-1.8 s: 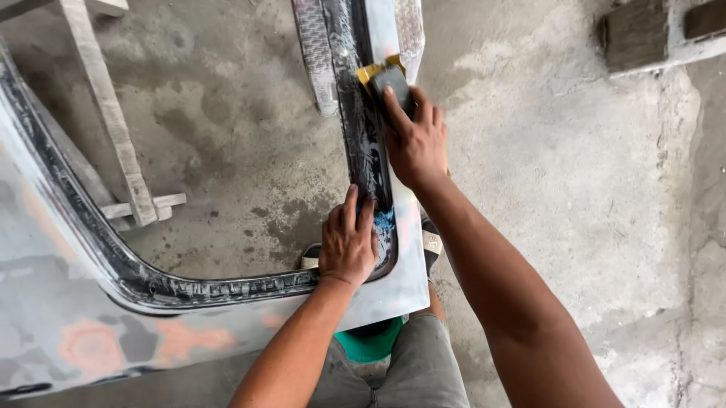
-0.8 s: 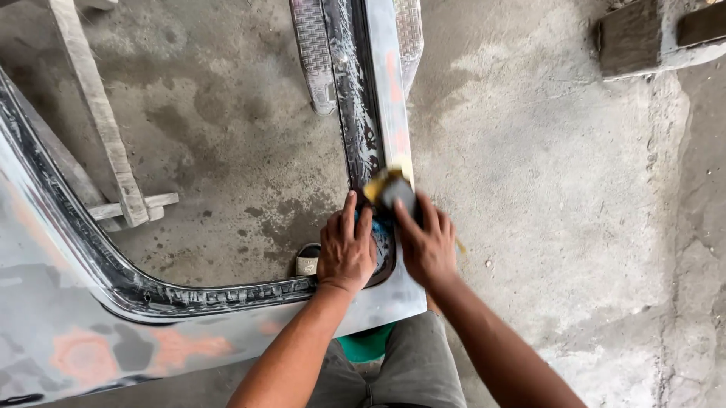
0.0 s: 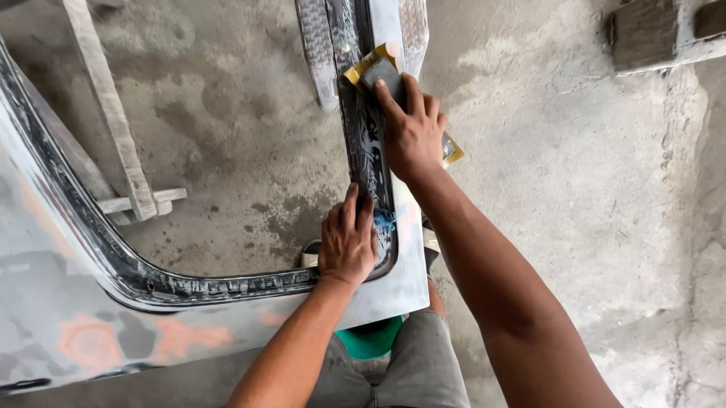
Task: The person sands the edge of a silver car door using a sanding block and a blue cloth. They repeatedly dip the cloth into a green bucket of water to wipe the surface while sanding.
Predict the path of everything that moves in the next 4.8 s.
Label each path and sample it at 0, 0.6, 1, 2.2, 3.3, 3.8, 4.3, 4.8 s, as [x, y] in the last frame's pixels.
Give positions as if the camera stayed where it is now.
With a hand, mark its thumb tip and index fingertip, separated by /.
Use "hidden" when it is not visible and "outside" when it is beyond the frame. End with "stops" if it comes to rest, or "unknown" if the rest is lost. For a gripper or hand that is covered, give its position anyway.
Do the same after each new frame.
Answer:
sanding block with yellow-backed sandpaper: [392, 95] [396, 114] [402, 166] [412, 169] [418, 218] [420, 127] [419, 75] [412, 159]
right hand: [394, 123]/[377, 83] [395, 157]/[385, 117] [397, 194]/[390, 156] [402, 191]/[406, 158] [419, 242]/[408, 217] [410, 151]/[410, 118] [409, 107]/[409, 61] [405, 182]/[404, 149]

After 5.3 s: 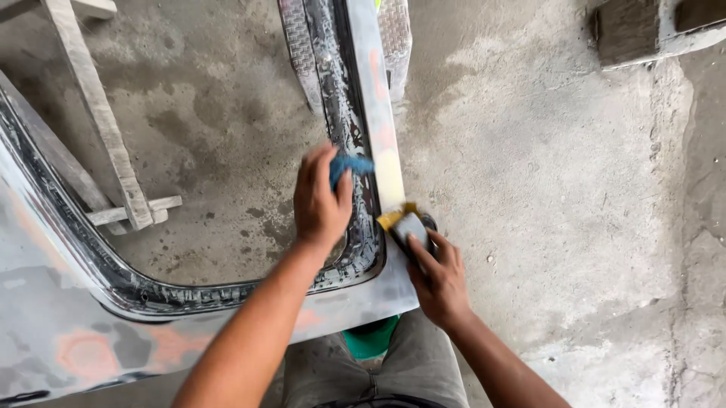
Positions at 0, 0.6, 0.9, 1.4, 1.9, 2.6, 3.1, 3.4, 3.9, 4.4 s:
sanding block with yellow-backed sandpaper: [415, 240] [471, 215] [468, 217] [454, 213] [446, 202] [481, 271] [461, 383] [443, 387] [396, 326] [397, 311]
blue cloth: [347, 168] [387, 157] [366, 223] [340, 147] [331, 40] [401, 337] outside [407, 407] [370, 337] [380, 323]
left hand: [348, 170]/[333, 147] [389, 200]/[402, 171] [372, 265]/[380, 234] [374, 181]/[364, 146] [350, 82]/[354, 38] [427, 353]/[412, 337] outside outside [373, 341]/[371, 334] [384, 322]/[385, 321]
right hand: [411, 265]/[407, 237] [461, 230]/[476, 195] [461, 229]/[465, 186] [448, 222]/[446, 181] [438, 211]/[436, 167] [480, 265]/[455, 238] [448, 379]/[429, 367] [424, 383]/[407, 374] [384, 325]/[377, 313] [378, 303]/[378, 304]

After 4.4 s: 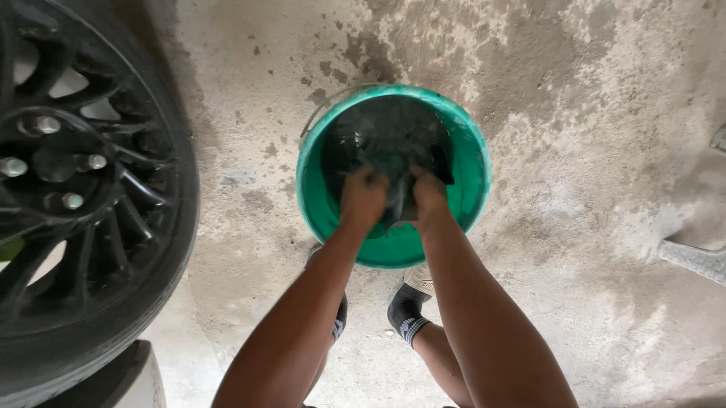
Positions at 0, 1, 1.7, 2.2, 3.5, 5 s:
sanding block with yellow-backed sandpaper: [402, 197] [407, 198] [388, 183] [397, 241] hidden hidden
blue cloth: [379, 173] [397, 198] [370, 164] [389, 241] hidden hidden
left hand: [385, 181]/[381, 181] [400, 213]/[394, 204] [373, 141]/[368, 138] [417, 240]/[385, 225] unknown
right hand: [410, 162]/[400, 163] [405, 173]/[388, 175] [399, 144]/[400, 144] [412, 190]/[384, 199] unknown

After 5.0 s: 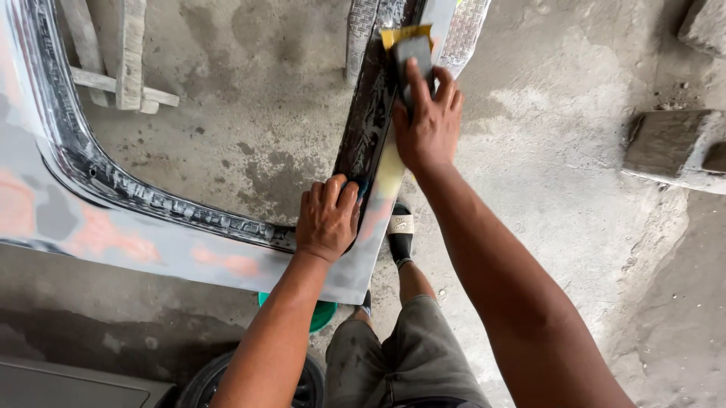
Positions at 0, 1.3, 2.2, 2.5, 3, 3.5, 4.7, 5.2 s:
sanding block with yellow-backed sandpaper: [415, 77] [408, 115] [391, 211] [419, 94] [411, 153] [384, 265] [421, 53] [424, 9]
blue cloth: [358, 187] [364, 192] [362, 196] [364, 191] [365, 182] [368, 198] [369, 157] [380, 108]
left hand: [358, 203]/[354, 185] [360, 206]/[356, 186] [362, 203]/[357, 183] [360, 203]/[355, 185] [361, 202]/[356, 187] [361, 201]/[357, 183] [367, 168]/[361, 151] [376, 115]/[368, 101]
right hand: [404, 110]/[412, 62] [400, 146]/[403, 108] [380, 232]/[386, 205] [413, 124]/[417, 85] [403, 175]/[409, 142] [373, 289]/[380, 259] [406, 75]/[418, 30] [410, 45]/outside

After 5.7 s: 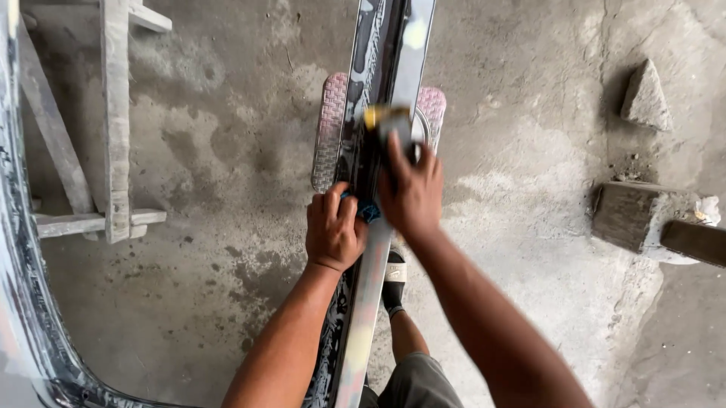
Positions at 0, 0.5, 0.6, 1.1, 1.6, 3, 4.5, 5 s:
sanding block with yellow-backed sandpaper: [396, 145] [389, 226] [392, 258] [395, 157] [411, 160] [422, 108] [430, 76] [420, 137]
blue cloth: [365, 210] [355, 211] [362, 238] [369, 253] [377, 253] stops
left hand: [353, 218]/[352, 204] [355, 212]/[350, 199] [362, 239]/[356, 229] [365, 270]/[357, 261] [373, 265]/[365, 254] [375, 265]/[370, 255] [372, 261]/[367, 251] [376, 261]/[371, 249]
right hand: [382, 169]/[392, 132] [377, 256]/[384, 219] [383, 283]/[387, 251] [385, 183]/[389, 145] [402, 177]/[408, 141] [408, 132]/[419, 87] [423, 105]/[428, 54] [413, 162]/[417, 125]

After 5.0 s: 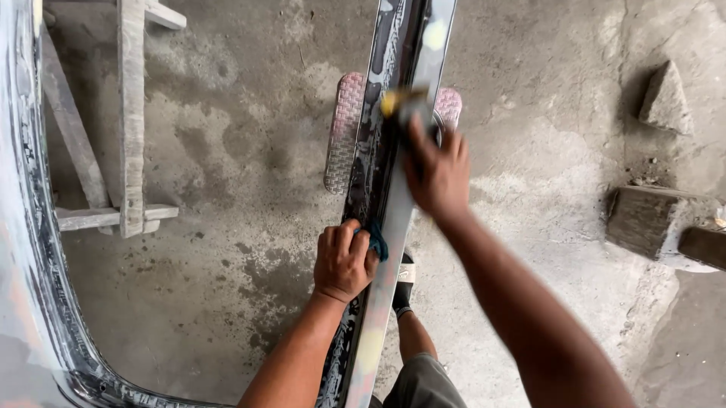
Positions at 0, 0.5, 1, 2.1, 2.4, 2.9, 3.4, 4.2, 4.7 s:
sanding block with yellow-backed sandpaper: [415, 129] [394, 214] [423, 254] [443, 307] [431, 356] outside outside [338, 376] [330, 384]
blue cloth: [374, 241] [363, 245] [380, 220] [374, 316] [373, 343] [276, 394] outside outside outside
left hand: [368, 249]/[364, 237] [362, 250]/[356, 239] [385, 238]/[385, 200] [381, 306]/[395, 271] [376, 364]/[383, 335] outside/[300, 388] outside outside outside
right hand: [408, 154]/[412, 117] [388, 238]/[393, 206] [416, 265]/[429, 230] [430, 305]/[450, 265] [416, 352]/[439, 309] outside/[417, 375] outside/[411, 373] [335, 396]/[328, 376] [328, 405]/[325, 383]

